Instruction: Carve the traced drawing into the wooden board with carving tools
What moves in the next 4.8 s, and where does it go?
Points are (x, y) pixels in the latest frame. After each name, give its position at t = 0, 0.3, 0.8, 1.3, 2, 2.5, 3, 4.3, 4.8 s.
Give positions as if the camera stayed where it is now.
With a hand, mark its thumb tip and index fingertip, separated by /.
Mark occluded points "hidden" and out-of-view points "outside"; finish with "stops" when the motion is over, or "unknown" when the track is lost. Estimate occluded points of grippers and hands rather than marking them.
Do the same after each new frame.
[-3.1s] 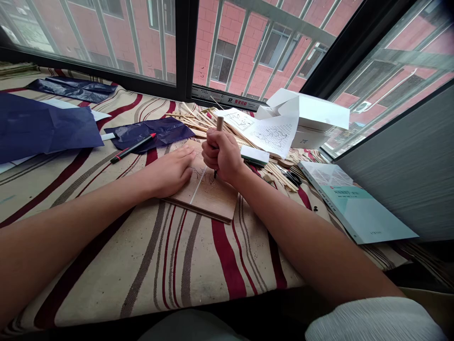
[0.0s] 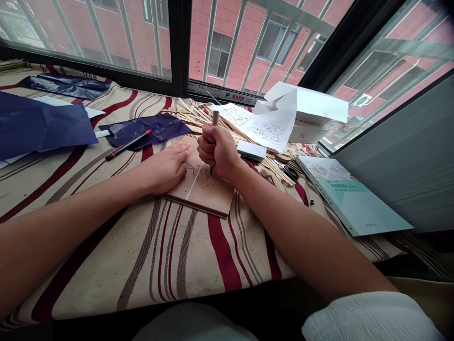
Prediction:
wooden-handled carving tool: (214, 143) (212, 143) (199, 143) (211, 143) (212, 143) (205, 142) (212, 142) (211, 143) (205, 143)
left hand: (186, 164)/(190, 150) (186, 164)/(190, 152) (189, 164)/(194, 161) (187, 163)/(190, 151) (187, 162)/(190, 150) (187, 164)/(195, 159) (187, 163)/(191, 151) (187, 164)/(191, 153) (188, 163)/(194, 158)
right hand: (200, 127)/(217, 137) (197, 128)/(214, 138) (182, 136)/(200, 142) (195, 125)/(208, 136) (200, 127)/(210, 137) (188, 135)/(206, 143) (202, 128)/(216, 140) (194, 127)/(213, 138) (190, 133)/(207, 143)

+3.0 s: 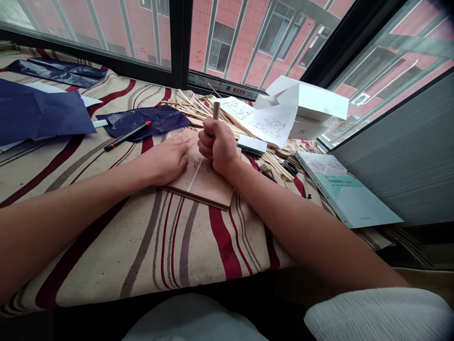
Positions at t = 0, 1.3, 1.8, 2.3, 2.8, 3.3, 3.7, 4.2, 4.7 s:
wooden-handled carving tool: (214, 134) (212, 134) (206, 135) (212, 135) (212, 134) (196, 143) (219, 132) (216, 133) (202, 137)
left hand: (187, 155)/(190, 143) (187, 156)/(191, 145) (189, 155)/(194, 150) (189, 154)/(191, 151) (188, 155)/(192, 145) (192, 157)/(197, 155) (188, 154)/(189, 140) (191, 154)/(192, 141) (192, 160)/(202, 158)
right hand: (203, 118)/(217, 131) (195, 117)/(215, 129) (191, 124)/(208, 134) (197, 122)/(215, 136) (198, 121)/(213, 133) (189, 128)/(208, 142) (206, 117)/(224, 129) (202, 119)/(218, 130) (188, 133)/(205, 139)

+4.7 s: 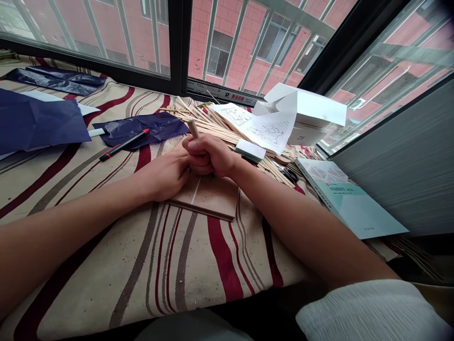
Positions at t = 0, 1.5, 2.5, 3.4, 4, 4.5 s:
wooden-handled carving tool: (201, 148) (218, 146) (223, 140) (220, 143) (210, 144) (206, 145)
left hand: (191, 170)/(202, 166) (192, 168)/(199, 158) (190, 166)/(193, 155) (199, 172)/(201, 160) (201, 174)/(204, 167) (201, 172)/(205, 169)
right hand: (186, 144)/(204, 149) (206, 134)/(222, 144) (214, 124)/(223, 131) (208, 111)/(223, 140) (189, 120)/(211, 141) (186, 129)/(207, 144)

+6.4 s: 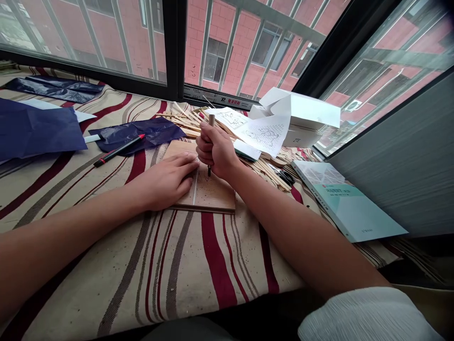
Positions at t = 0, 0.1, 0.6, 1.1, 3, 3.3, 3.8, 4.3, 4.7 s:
right hand: (199, 120)/(211, 140) (195, 121)/(209, 140) (186, 126)/(204, 143) (211, 125)/(217, 140) (190, 121)/(201, 137) (189, 132)/(208, 145) (193, 126)/(205, 141) (201, 121)/(215, 140) (198, 124)/(213, 140)

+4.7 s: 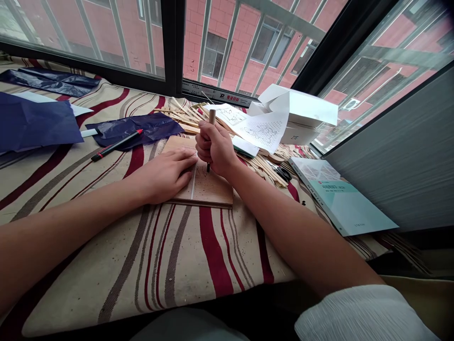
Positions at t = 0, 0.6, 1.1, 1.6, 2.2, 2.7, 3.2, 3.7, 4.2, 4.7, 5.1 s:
wooden-handled carving tool: (210, 141) (196, 141) (200, 139) (213, 144) (207, 145) (206, 141) (197, 139) (200, 143) (222, 141) (207, 142) (193, 145)
left hand: (193, 171)/(197, 161) (192, 172)/(196, 167) (192, 172)/(197, 167) (191, 172)/(197, 159) (192, 172)/(197, 164) (193, 172)/(198, 165) (192, 172)/(195, 167) (193, 172)/(196, 170) (191, 171)/(197, 160) (192, 172)/(198, 166) (192, 171)/(197, 169)
right hand: (197, 118)/(211, 135) (175, 124)/(190, 139) (178, 117)/(200, 143) (203, 110)/(211, 135) (197, 112)/(209, 138) (188, 113)/(206, 136) (175, 121)/(193, 139) (181, 125)/(199, 139) (215, 113)/(223, 135) (191, 111)/(205, 134) (174, 130)/(197, 147)

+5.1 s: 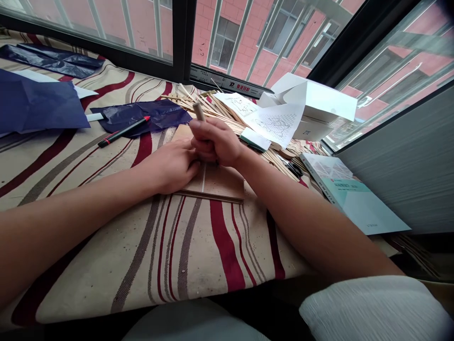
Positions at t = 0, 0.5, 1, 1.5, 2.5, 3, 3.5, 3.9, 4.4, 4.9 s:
wooden-handled carving tool: (207, 134) (228, 135) (225, 131) (217, 131) (216, 131) (222, 133) (222, 131) (208, 134) (221, 130) (227, 137)
left hand: (202, 163)/(207, 161) (202, 162)/(207, 153) (203, 163)/(206, 158) (203, 162)/(205, 159) (202, 163)/(205, 159) (202, 164)/(206, 158) (203, 163)/(208, 158) (202, 162)/(206, 163) (203, 163)/(208, 161) (202, 162)/(207, 152)
right hand: (188, 117)/(211, 137) (220, 105)/(227, 125) (211, 96)/(224, 124) (204, 105)/(213, 127) (201, 102)/(218, 126) (208, 104)/(222, 129) (203, 105)/(221, 128) (184, 115)/(204, 137) (202, 96)/(219, 131) (218, 102)/(220, 123)

